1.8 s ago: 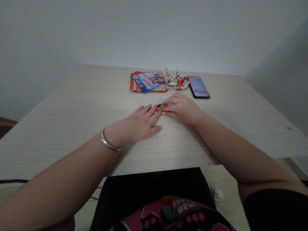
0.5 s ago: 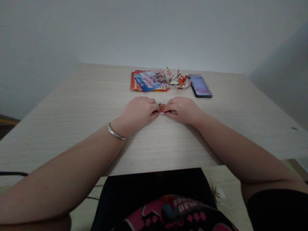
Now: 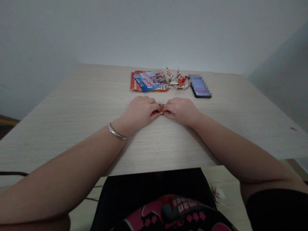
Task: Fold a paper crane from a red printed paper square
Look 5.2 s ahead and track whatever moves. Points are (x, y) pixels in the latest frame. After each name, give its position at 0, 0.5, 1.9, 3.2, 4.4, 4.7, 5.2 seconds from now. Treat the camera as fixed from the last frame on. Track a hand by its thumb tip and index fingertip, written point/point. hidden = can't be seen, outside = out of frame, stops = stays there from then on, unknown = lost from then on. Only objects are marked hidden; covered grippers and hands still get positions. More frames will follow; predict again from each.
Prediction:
left hand: (160, 113)/(156, 113) (159, 113)/(156, 115) (158, 112)/(153, 114) (158, 111)/(157, 106) (152, 113)/(157, 106) (154, 111)/(159, 109) (159, 120)/(161, 116)
right hand: (164, 112)/(164, 113) (163, 114)/(162, 115) (163, 112)/(165, 115) (162, 113)/(168, 114) (164, 115)/(171, 112) stops

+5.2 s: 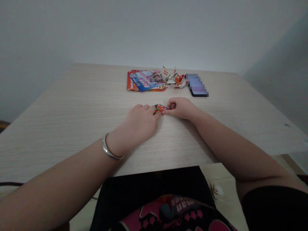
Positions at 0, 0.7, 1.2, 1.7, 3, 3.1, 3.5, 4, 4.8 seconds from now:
left hand: (156, 120)/(158, 116) (165, 123)/(162, 115) (165, 124)/(163, 119) (155, 115)/(156, 115) (157, 114)/(155, 115) (156, 114)/(155, 115) (157, 114)/(153, 116) (157, 115)/(153, 117) (156, 112)/(151, 118)
right hand: (163, 113)/(168, 111) (166, 113)/(169, 115) (168, 107)/(164, 108) (166, 111)/(159, 111) (163, 116)/(161, 115) (162, 116)/(160, 114) (162, 115)/(160, 116) (163, 114)/(159, 116) (162, 113)/(165, 115)

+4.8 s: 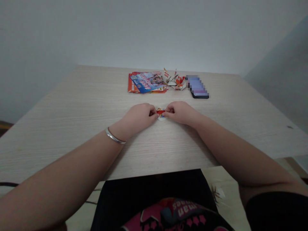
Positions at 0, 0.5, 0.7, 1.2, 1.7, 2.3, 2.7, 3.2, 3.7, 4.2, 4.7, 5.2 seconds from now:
left hand: (157, 114)/(152, 120) (158, 115)/(153, 119) (158, 114)/(152, 118) (156, 114)/(153, 111) (157, 113)/(152, 99) (156, 115)/(159, 105) (158, 121)/(159, 121) (157, 121)/(160, 121) (158, 121)/(161, 120) (159, 116)/(160, 111) (159, 116)/(158, 111) (160, 117)/(160, 107)
right hand: (163, 115)/(166, 117) (162, 115)/(166, 116) (162, 115)/(166, 117) (162, 115)/(167, 116) (164, 115)/(168, 115) (164, 115)/(168, 115) (166, 115)/(168, 115) (167, 116)/(171, 115) (169, 107)/(172, 110) (165, 115)/(165, 113) (162, 112)/(162, 110) (164, 114)/(163, 112)

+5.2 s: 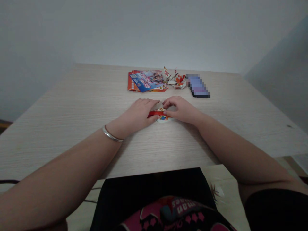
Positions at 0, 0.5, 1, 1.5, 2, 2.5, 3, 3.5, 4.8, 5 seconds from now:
left hand: (159, 116)/(159, 106) (159, 117)/(155, 115) (157, 112)/(156, 113) (155, 116)/(154, 118) (154, 118)/(156, 120) (155, 117)/(155, 119) stops
right hand: (163, 113)/(163, 111) (161, 113)/(163, 113) (164, 113)/(163, 115) (165, 115)/(161, 116) (167, 118)/(164, 120) (169, 116)/(166, 117) (166, 117)/(164, 118) (163, 118)/(162, 119) (164, 114)/(166, 117) (162, 114)/(166, 116)

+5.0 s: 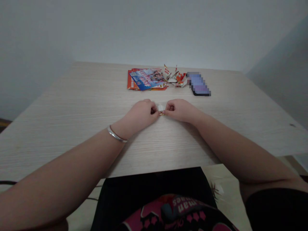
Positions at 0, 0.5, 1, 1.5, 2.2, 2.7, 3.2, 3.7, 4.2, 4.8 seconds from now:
left hand: (158, 112)/(154, 116) (157, 112)/(154, 116) (157, 111)/(153, 115) (156, 114)/(155, 115) (158, 118)/(160, 117) (158, 119)/(161, 116) (156, 121)/(160, 117) (157, 119)/(157, 119) (156, 117)/(152, 120) (159, 120)/(159, 119)

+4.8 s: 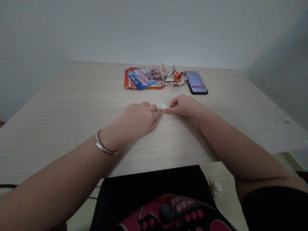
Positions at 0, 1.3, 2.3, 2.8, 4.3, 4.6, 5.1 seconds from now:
left hand: (157, 119)/(156, 118) (154, 116)/(150, 121) (155, 111)/(153, 111) (149, 112)/(150, 114) (154, 114)/(152, 114) (153, 112)/(150, 114) (151, 113)/(148, 117)
right hand: (163, 112)/(170, 112) (170, 110)/(172, 109) (164, 113)/(161, 114) (161, 114)/(159, 114) (163, 111)/(162, 113) (162, 112)/(162, 112) (162, 115)/(162, 117)

